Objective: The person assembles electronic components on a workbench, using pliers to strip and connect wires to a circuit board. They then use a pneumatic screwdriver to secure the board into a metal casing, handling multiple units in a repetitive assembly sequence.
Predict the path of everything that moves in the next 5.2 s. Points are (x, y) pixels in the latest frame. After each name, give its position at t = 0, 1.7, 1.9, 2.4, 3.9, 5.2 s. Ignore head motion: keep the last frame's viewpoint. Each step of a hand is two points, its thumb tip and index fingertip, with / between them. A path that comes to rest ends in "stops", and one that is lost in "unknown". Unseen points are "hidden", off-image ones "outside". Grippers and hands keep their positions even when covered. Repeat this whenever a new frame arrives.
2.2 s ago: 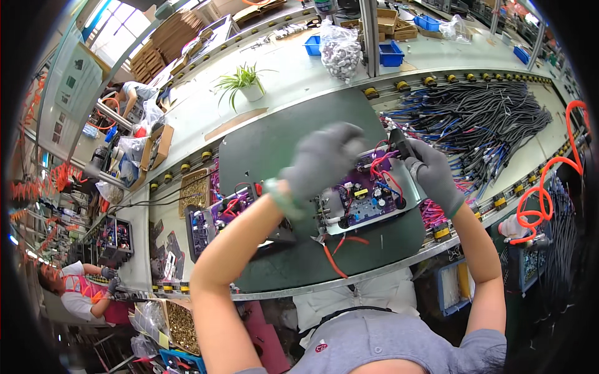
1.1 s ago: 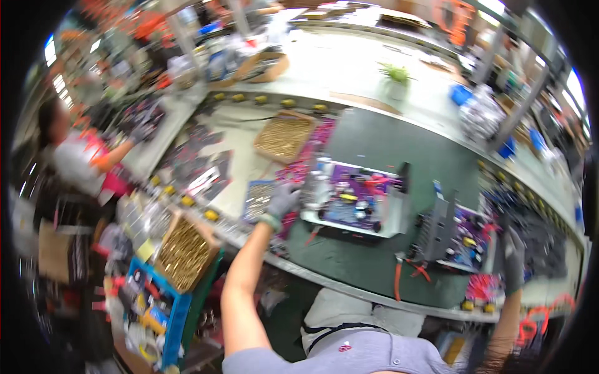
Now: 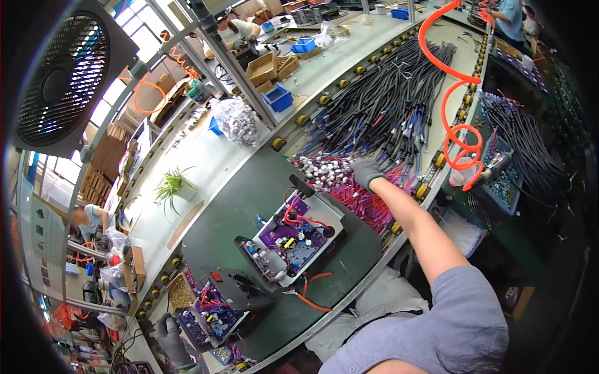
open black metal casing with purple circuit board: (292, 236) (292, 236) (292, 236) (292, 236) (285, 230) (284, 215)
left hand: (167, 320)/(168, 316) (279, 244)/(269, 242) (280, 240)/(262, 231) (259, 249)/(259, 241) (249, 250)/(251, 238) (200, 321)/(193, 310)
right hand: (355, 171)/(352, 168) (297, 211)/(289, 204) (294, 210)/(288, 204) (279, 232)/(271, 227) (326, 258)/(325, 259) (321, 213)/(316, 195)

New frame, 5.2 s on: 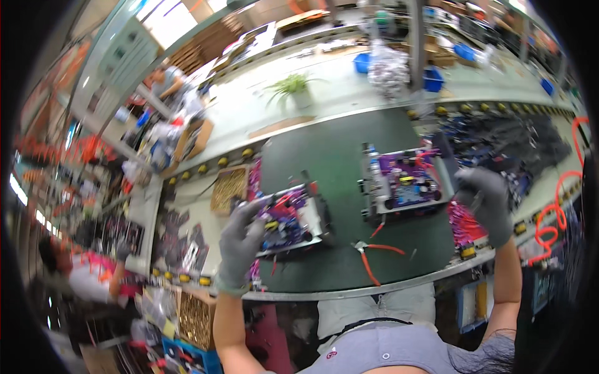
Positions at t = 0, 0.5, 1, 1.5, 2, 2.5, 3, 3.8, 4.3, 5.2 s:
black power cable with red and blue leads: (463, 192) (342, 207) (343, 216) (341, 209) (311, 213) (326, 215) (317, 220) (430, 220) (423, 220) (417, 221)
left hand: (257, 222)/(257, 206) (235, 225)/(222, 208) (314, 227)/(310, 219) (287, 235)/(286, 231) (286, 193)/(288, 186) (295, 198)/(295, 194) (295, 208)/(295, 204) (297, 202)/(292, 204) stops
right hand: (454, 195)/(459, 178) (337, 215)/(328, 206) (339, 220)/(335, 213) (348, 222)/(334, 208) (289, 200)/(266, 177) (299, 194)/(291, 183) (298, 206)/(298, 197) (313, 208)/(318, 175) (315, 209)/(317, 177) (308, 213)/(317, 180)

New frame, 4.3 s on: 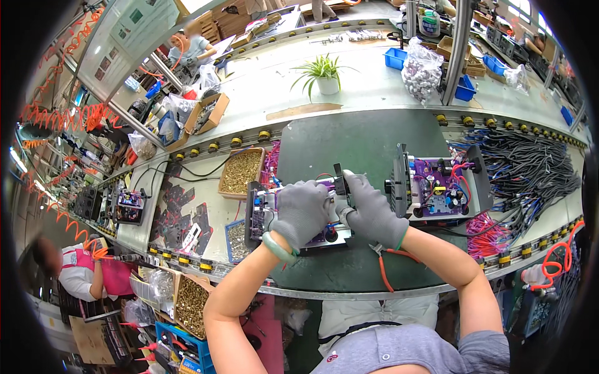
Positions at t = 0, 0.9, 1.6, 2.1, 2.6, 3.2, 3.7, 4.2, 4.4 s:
open black metal casing with purple circuit board: (299, 213) (299, 213) (298, 214) (296, 224) (301, 214) (301, 211) (336, 222) stops
black power cable with red and blue leads: (445, 231) (439, 230) (443, 233) (364, 217) (454, 235) (449, 231) (432, 230) stops
left hand: (325, 197)/(317, 199) (327, 197)/(321, 198) (327, 197)/(319, 194) (343, 197)/(341, 187) (325, 193)/(322, 191) (327, 192)/(322, 194) (273, 196)/(260, 184) (290, 188)/(289, 177) (254, 224)/(254, 215)
right hand: (343, 205)/(349, 171) (335, 208)/(348, 174) (343, 198)/(348, 168) (347, 188)/(346, 178) (343, 196)/(346, 171) (340, 196)/(345, 175) (499, 206)/(504, 190) (512, 230)/(514, 226) (494, 225)/(493, 224)

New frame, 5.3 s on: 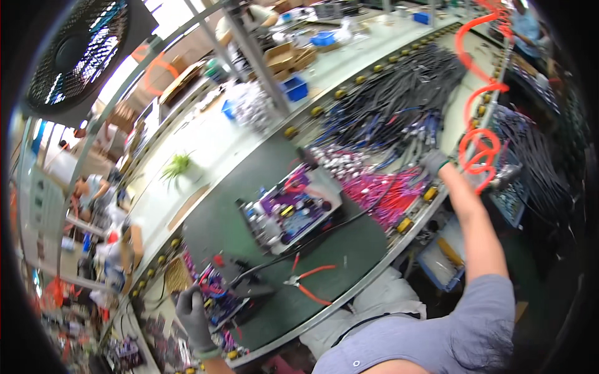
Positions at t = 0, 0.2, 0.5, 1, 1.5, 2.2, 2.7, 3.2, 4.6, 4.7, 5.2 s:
black power cable with red and blue leads: hidden hidden hidden (344, 165) (331, 169) (326, 177) (320, 182) (326, 174) (351, 169) (357, 177) (367, 196)
left hand: (195, 296)/(197, 291) (197, 302)/(199, 296) (200, 310)/(201, 304) (227, 265)/(228, 255) (331, 194)/(325, 160) (320, 189)/(323, 181) (323, 191)/(326, 182) (325, 188)/(325, 184) (286, 214)/(285, 209) (282, 207)/(280, 203) (302, 164)/(301, 159)
right hand: (424, 159)/(423, 156) (427, 167)/(427, 166) (430, 163)/(430, 161) (360, 162)/(354, 156) (338, 180)/(330, 166) (334, 183)/(330, 177) (328, 189)/(329, 181) (339, 183)/(333, 176) (362, 181)/(359, 171) (351, 210)/(350, 199) (313, 158)/(294, 131)

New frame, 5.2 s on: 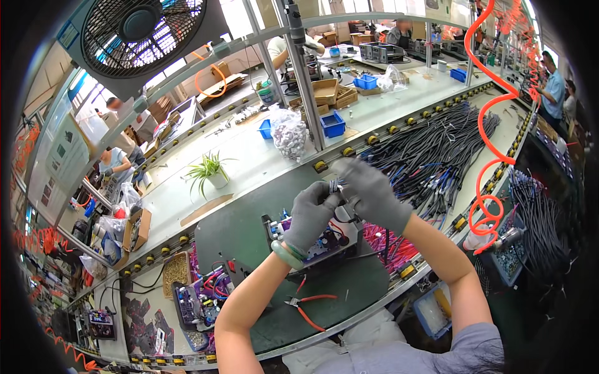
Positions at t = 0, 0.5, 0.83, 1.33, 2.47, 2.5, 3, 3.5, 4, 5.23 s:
open black metal casing with purple circuit board: (211, 297) (211, 297) (211, 297) (211, 297) (211, 297) (211, 297) (211, 297) (211, 297) (209, 268) (236, 291)
open black metal casing with purple circuit board: (316, 236) (314, 234) (313, 230) (312, 232) (310, 231) (310, 231) (309, 235) (314, 233) (304, 197) (317, 225)
black power cable with red and blue leads: (387, 236) (389, 244) (388, 245) (383, 249) (385, 248) (385, 248) (381, 245) (366, 187) stops
left hand: (334, 196)/(334, 191) (328, 209)/(321, 210) (326, 210)/(322, 208) (328, 213)/(323, 214) (325, 211)/(319, 212) (325, 212)/(321, 212) (320, 211)/(317, 202) (199, 338)/(189, 325) (204, 290)/(203, 288) outside
right hand: (346, 193)/(336, 165) (342, 201)/(339, 184) (343, 204)/(338, 192) (343, 206)/(338, 192) (342, 201)/(340, 194) (342, 201)/(341, 195) (337, 196)/(334, 189) (328, 255)/(316, 242) (287, 179)/(294, 176) unknown

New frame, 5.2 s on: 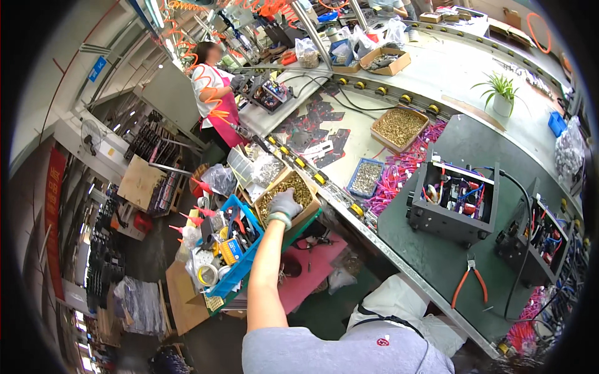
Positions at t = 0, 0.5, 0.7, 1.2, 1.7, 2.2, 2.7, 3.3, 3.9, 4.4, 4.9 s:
pneumatic screwdriver on orange coiled hose: hidden hidden hidden hidden hidden (518, 326) (534, 341) (546, 294) (557, 308) (556, 308) (558, 272)
handful of small brass screws: hidden (283, 187) (289, 189) (315, 177) (352, 159) (462, 280) (480, 284) (463, 270) hidden hidden hidden
left hand: (299, 204)/(291, 191) (286, 185)/(287, 184) (284, 181)/(287, 179) (280, 189)/(283, 184) (351, 149)/(353, 158) (464, 269)/(461, 284) (481, 267)/(479, 287) (458, 237)/(478, 258) (451, 175)/(451, 174) (442, 196)/(441, 186) (438, 193)/(430, 183)

